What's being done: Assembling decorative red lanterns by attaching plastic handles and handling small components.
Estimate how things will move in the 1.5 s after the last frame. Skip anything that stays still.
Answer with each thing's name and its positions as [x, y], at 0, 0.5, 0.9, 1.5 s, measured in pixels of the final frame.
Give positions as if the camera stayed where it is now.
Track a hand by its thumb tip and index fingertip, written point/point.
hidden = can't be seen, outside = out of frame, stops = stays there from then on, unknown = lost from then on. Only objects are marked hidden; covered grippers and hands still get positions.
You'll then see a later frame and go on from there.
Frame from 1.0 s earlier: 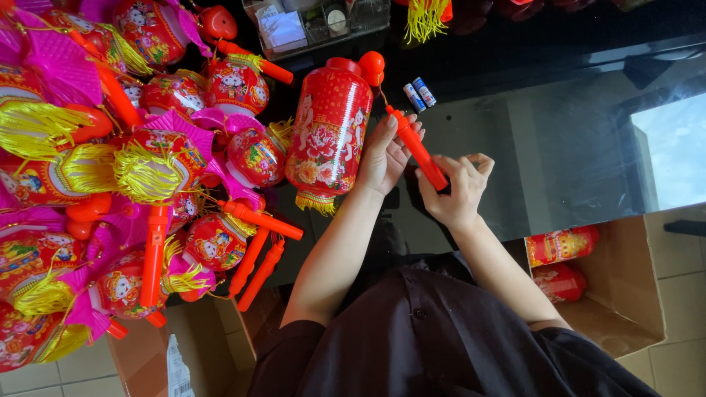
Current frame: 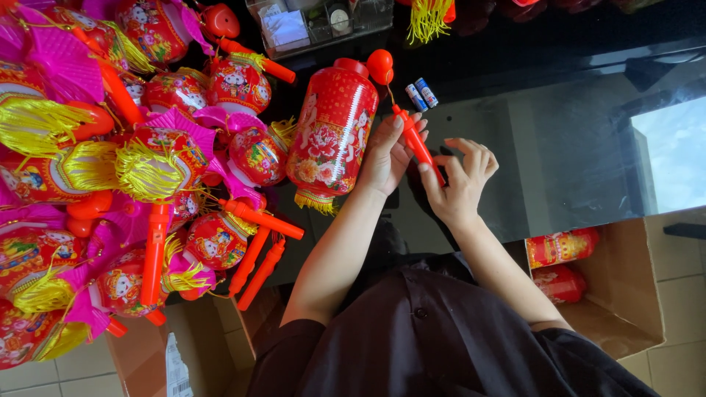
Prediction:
red plastic lantern handle with cap: [418, 147] [421, 147] [425, 145] [441, 136]
red cylindrical floral lantern: [331, 132] [331, 132] [331, 132] [343, 142]
left hand: [399, 120]/[405, 117] [401, 122]/[407, 117] [402, 122]/[408, 117] [419, 174]/[405, 140]
right hand: [418, 164]/[436, 164] [424, 165]/[438, 169] [426, 163]/[442, 159] [456, 161]/[453, 158]

